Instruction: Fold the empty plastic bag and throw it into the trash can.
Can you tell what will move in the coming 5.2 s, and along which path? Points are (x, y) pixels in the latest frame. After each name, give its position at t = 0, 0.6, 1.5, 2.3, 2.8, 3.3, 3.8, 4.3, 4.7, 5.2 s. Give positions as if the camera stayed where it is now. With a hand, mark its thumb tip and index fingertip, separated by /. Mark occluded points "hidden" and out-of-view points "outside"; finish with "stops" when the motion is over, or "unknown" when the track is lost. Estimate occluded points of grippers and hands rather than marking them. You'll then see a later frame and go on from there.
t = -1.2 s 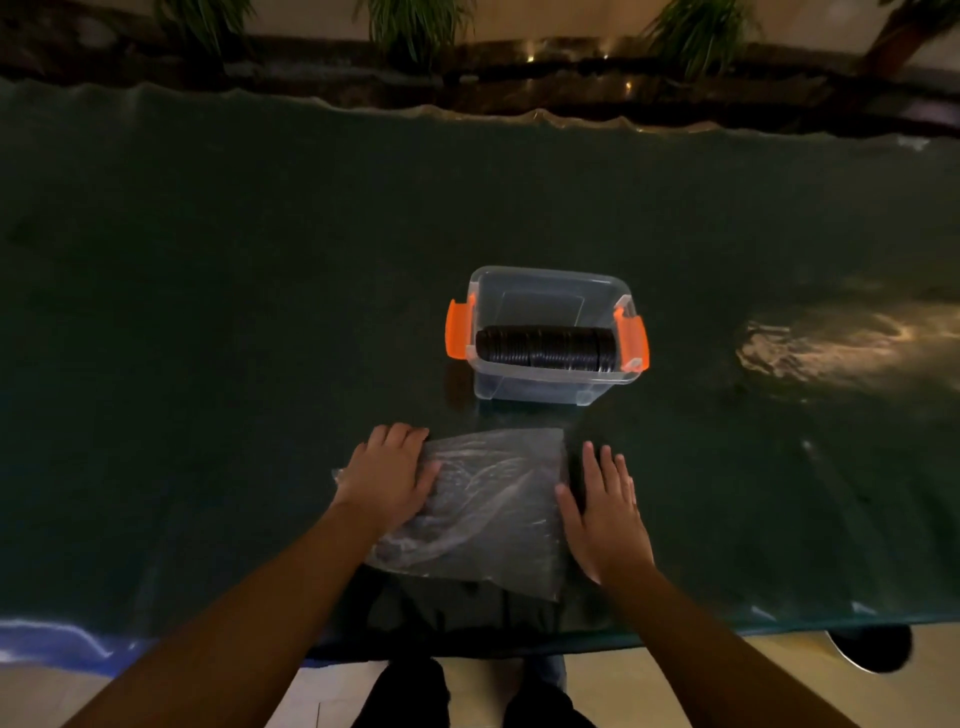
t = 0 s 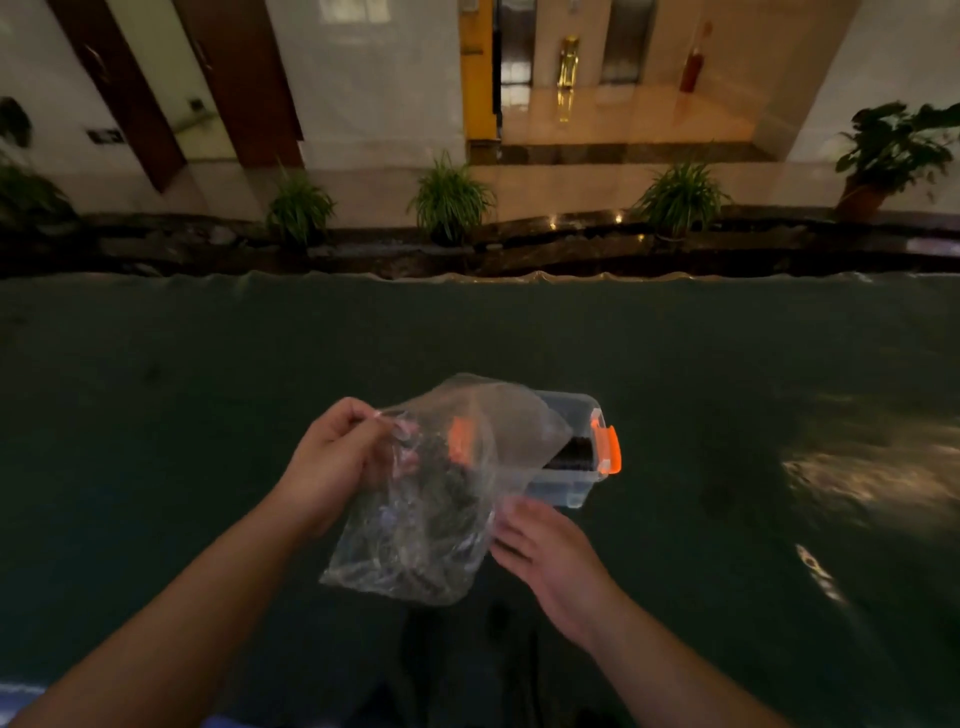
clear plastic bag: (442, 483) (379, 417) (419, 288) (420, 204) (414, 144) (416, 183) (414, 10) outside (416, 25) (669, 201)
left hand: (393, 426)/(386, 429) (317, 401)/(299, 326) (411, 286)/(421, 274) (370, 183)/(389, 182) (282, 98)/(310, 105) (412, 148)/(428, 150) (426, 35)/(447, 42) outside (400, 37)/(404, 11) (632, 221)/(644, 115)
right hand: (500, 508)/(494, 509) (467, 393)/(456, 344) (474, 99)/(449, 195) (477, 190)/(462, 191) (526, 92)/(481, 107) (437, 118)/(418, 44) (430, 22)/(420, 50) (466, 21)/outside outside/(470, 22) (716, 209)/(695, 193)

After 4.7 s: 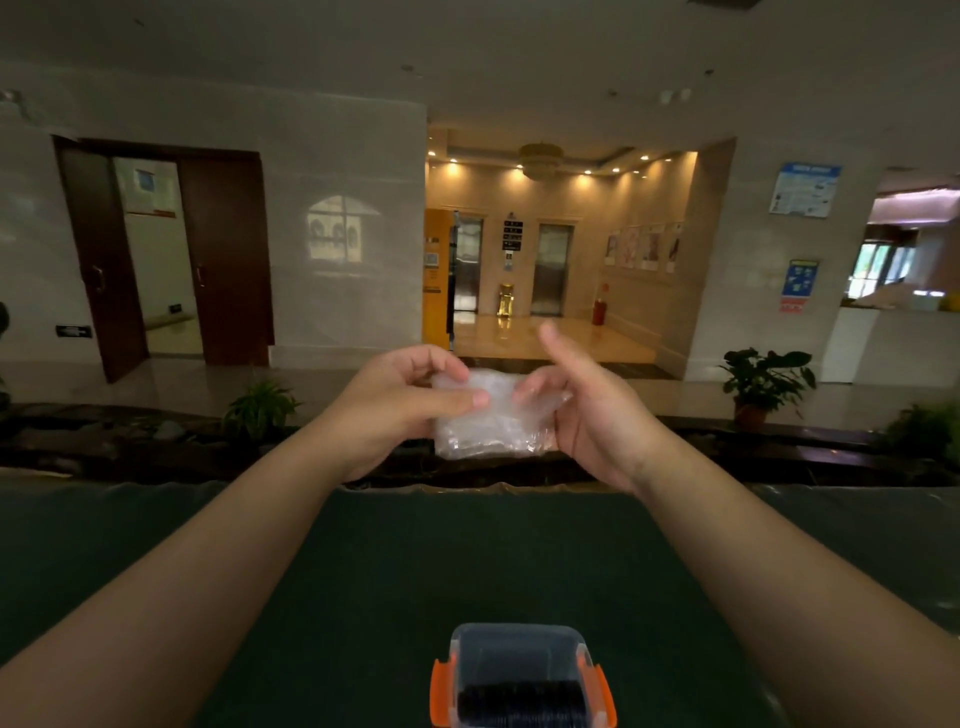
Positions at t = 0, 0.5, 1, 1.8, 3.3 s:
clear plastic bag: (497, 416) (646, 502) outside outside outside
left hand: (477, 408)/(471, 383) (622, 511)/(618, 440) outside outside outside
right hand: (524, 356)/(515, 396) (678, 511)/(659, 493) outside outside outside

